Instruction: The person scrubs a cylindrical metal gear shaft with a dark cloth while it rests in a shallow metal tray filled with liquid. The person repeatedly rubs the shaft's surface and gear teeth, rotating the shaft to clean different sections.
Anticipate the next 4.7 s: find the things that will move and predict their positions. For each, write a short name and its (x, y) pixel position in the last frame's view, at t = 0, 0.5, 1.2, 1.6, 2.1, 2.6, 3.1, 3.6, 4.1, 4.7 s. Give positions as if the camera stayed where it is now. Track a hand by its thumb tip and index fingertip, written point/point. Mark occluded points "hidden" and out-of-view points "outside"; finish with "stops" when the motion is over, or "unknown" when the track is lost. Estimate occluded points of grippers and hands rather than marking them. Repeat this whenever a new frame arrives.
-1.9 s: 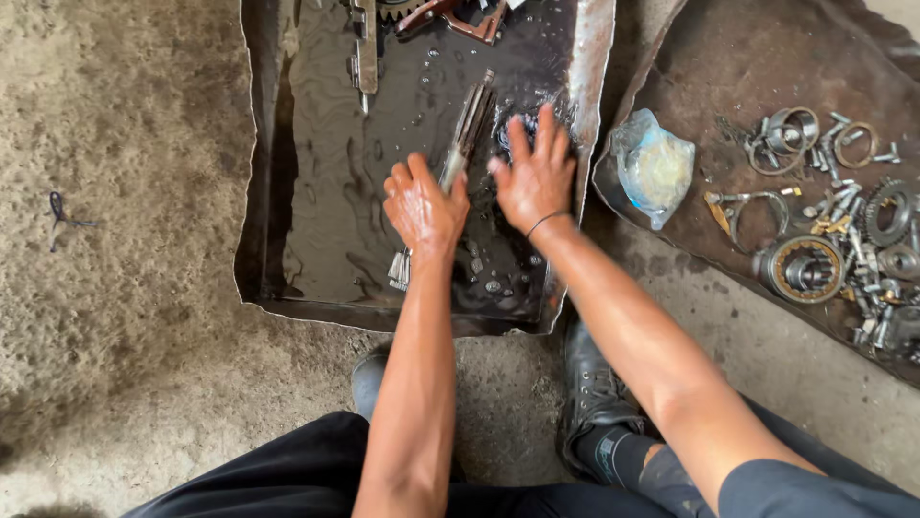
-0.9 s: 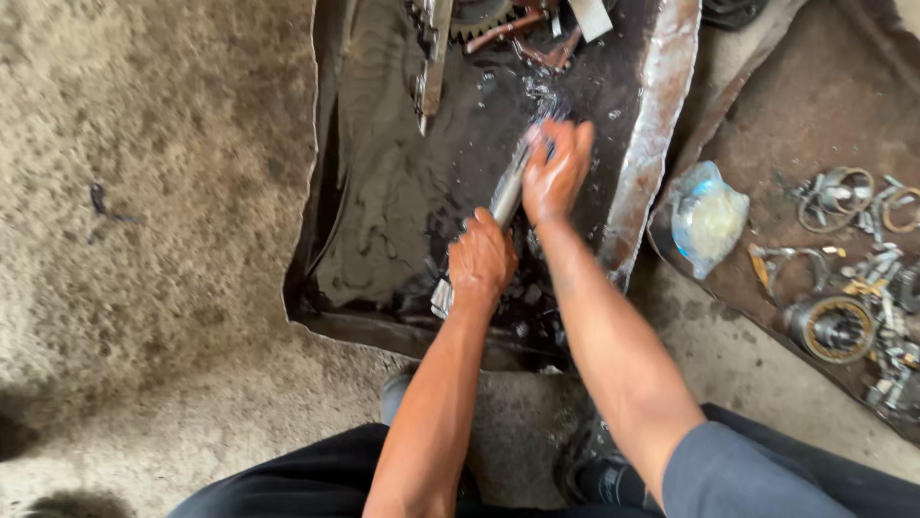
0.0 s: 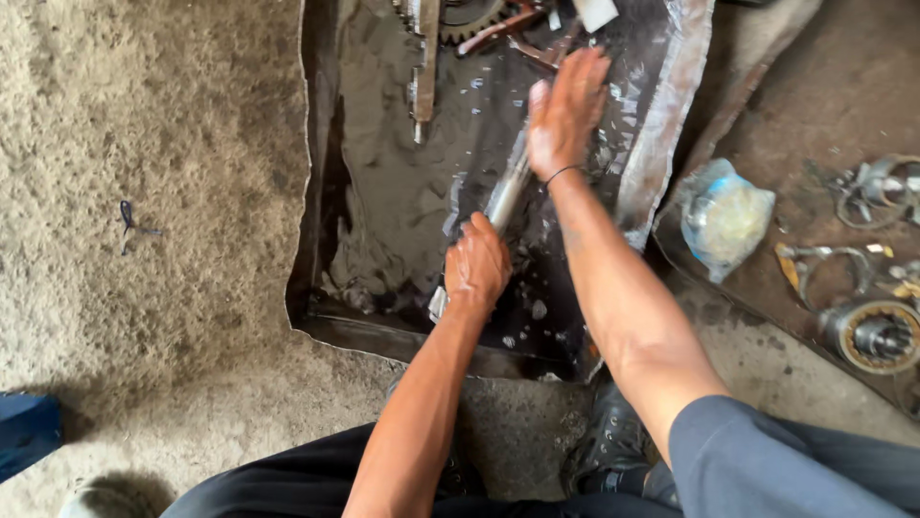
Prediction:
splined metal gear shaft: (494, 213) (487, 224) (485, 219) (490, 214) (488, 215) (486, 220) (492, 213) (479, 222) (492, 213) (478, 224)
dark stringy cleaning cloth: (537, 219) (542, 238) (510, 153) (500, 179) (559, 103) (495, 217) (558, 103) (495, 199) (551, 239) (540, 136)
left hand: (499, 242)/(482, 236) (496, 259)/(470, 238) (481, 246)/(466, 227) (483, 249)/(475, 236) (487, 244)/(472, 236) (485, 245)/(471, 238) (487, 255)/(466, 235) (479, 245)/(467, 229) (492, 248)/(463, 229) (485, 247)/(459, 231)
right hand: (540, 84)/(579, 47) (547, 243)/(548, 213) (519, 159)/(528, 111) (502, 199)/(507, 159) (527, 111)/(529, 102) (490, 239)/(493, 218) (533, 115)/(534, 110) (499, 233)/(488, 214) (556, 226)/(552, 213) (536, 139)/(536, 130)

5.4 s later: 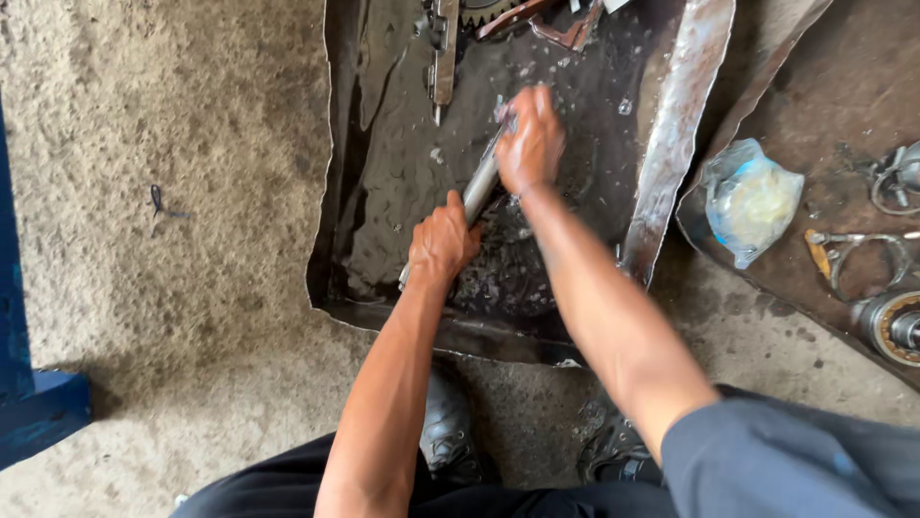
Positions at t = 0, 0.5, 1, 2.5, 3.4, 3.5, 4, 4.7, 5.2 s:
dark stringy cleaning cloth: (513, 122) (492, 195) (524, 213) (533, 124) (511, 117) (539, 98) (552, 177) (515, 185) (549, 161)
right hand: (513, 130)/(511, 116) (496, 186)/(497, 174) (530, 212)/(526, 193) (531, 124)/(534, 109) (495, 135)/(493, 128) (529, 112)/(530, 101) (551, 175)/(553, 159) (525, 189)/(512, 173) (579, 155)/(569, 128)

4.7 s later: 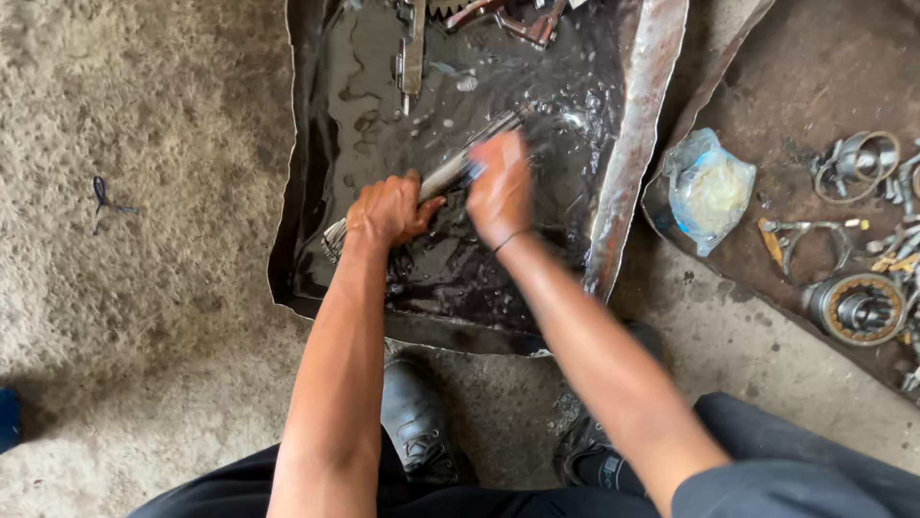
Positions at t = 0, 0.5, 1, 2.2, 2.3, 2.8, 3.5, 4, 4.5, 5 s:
dark stringy cleaning cloth: (477, 168) (514, 141) (552, 137) (582, 128) (590, 129) (547, 132) (578, 130) (513, 161) (534, 143) (516, 166)
right hand: (489, 172)/(475, 155) (544, 135)/(533, 106) (585, 106)/(585, 82) (513, 131)/(505, 125) (514, 124)/(510, 120) (517, 110)/(526, 104) (505, 116)/(503, 116) (502, 124)/(501, 128) (477, 149)/(479, 149) (507, 117)/(509, 118)

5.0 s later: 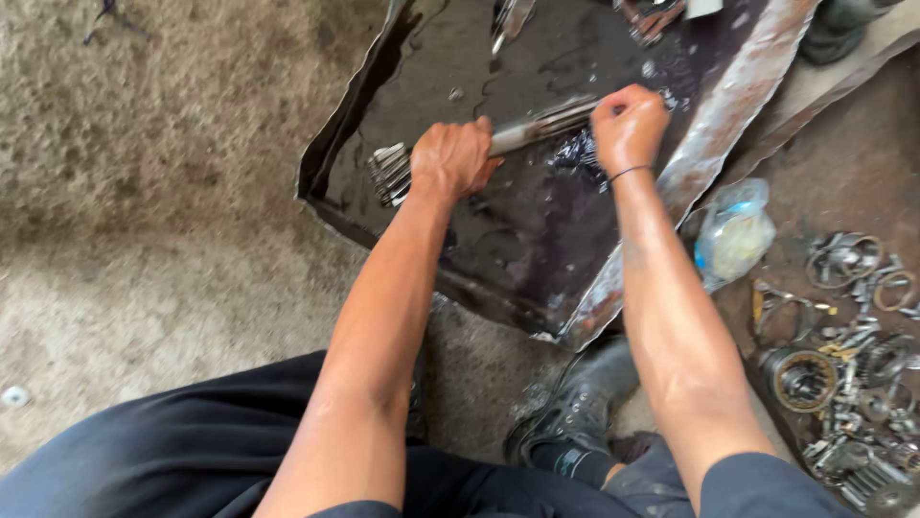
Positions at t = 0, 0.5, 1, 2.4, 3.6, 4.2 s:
dark stringy cleaning cloth: (584, 152) (613, 148) (580, 154) (613, 139) (584, 146) (585, 154)
right hand: (599, 101)/(599, 103) (560, 121)/(561, 126) (589, 104)/(587, 108) (567, 111)/(571, 116) (609, 94)/(612, 93) (592, 111)/(596, 106)

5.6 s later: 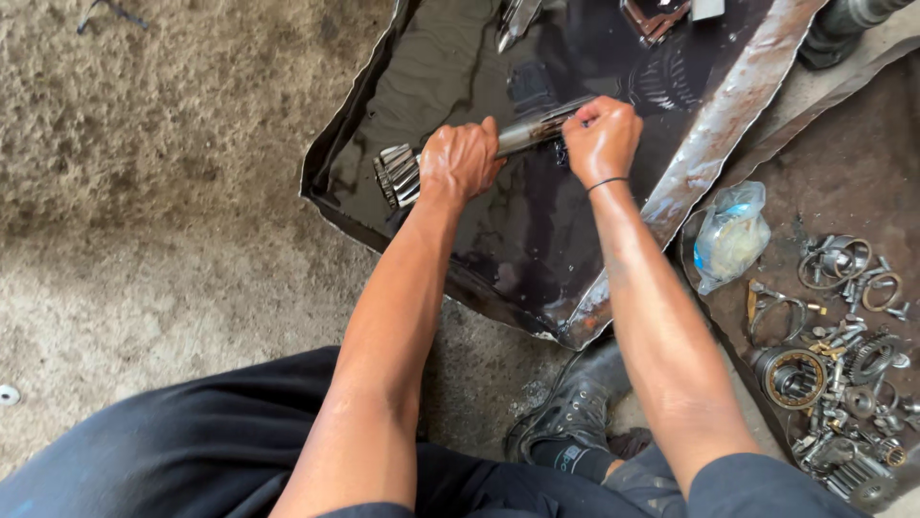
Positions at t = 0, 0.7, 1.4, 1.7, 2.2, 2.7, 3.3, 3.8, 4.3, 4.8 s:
dark stringy cleaning cloth: (569, 152) (588, 157) (583, 162) (592, 158) (588, 157) (598, 159) (589, 159) (582, 162) (585, 167) (583, 159)
right hand: (576, 118)/(581, 119) (595, 118)/(600, 114) (585, 122)/(581, 124) (605, 114)/(600, 104) (602, 119)/(597, 112) (606, 115)/(599, 115) (596, 121)/(591, 119) (593, 136)/(578, 116) (593, 133)/(585, 121) (600, 128)/(591, 113)

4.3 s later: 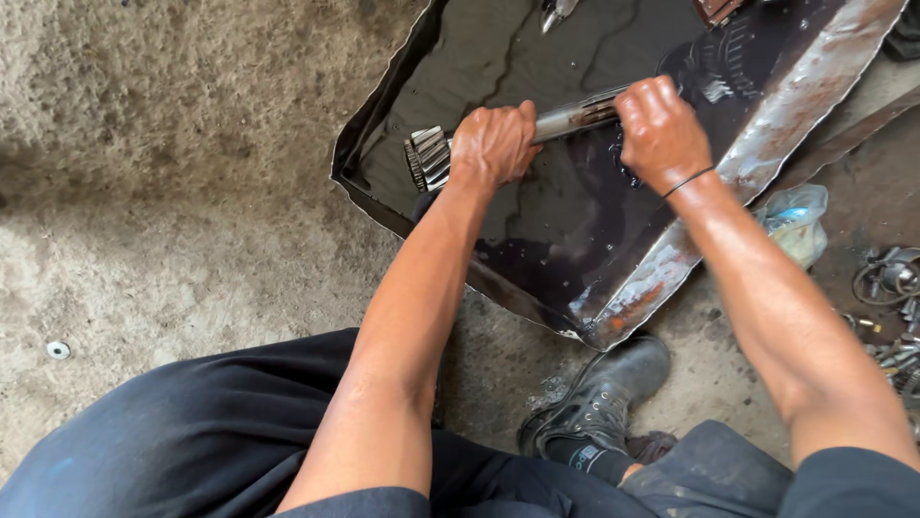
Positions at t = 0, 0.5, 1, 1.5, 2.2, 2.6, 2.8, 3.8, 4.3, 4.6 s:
dark stringy cleaning cloth: (628, 158) (626, 150) (622, 145) (666, 117) (628, 153) (646, 147) (659, 145) (646, 144) stops
left hand: (537, 147)/(516, 127) (536, 147)/(513, 128) (532, 147)/(511, 127) (536, 151)/(515, 128) (529, 155)/(509, 134) (528, 154)/(510, 132) (529, 155)/(511, 133) (516, 137)/(513, 138) stops
right hand: (639, 122)/(631, 109) (647, 117)/(639, 101) (638, 136)/(635, 103) (617, 123)/(606, 109) (644, 116)/(631, 99) (678, 114)/(667, 104) (704, 104)/(700, 104) (654, 107)/(648, 102) (663, 111)/(651, 97) (647, 117)/(631, 96)

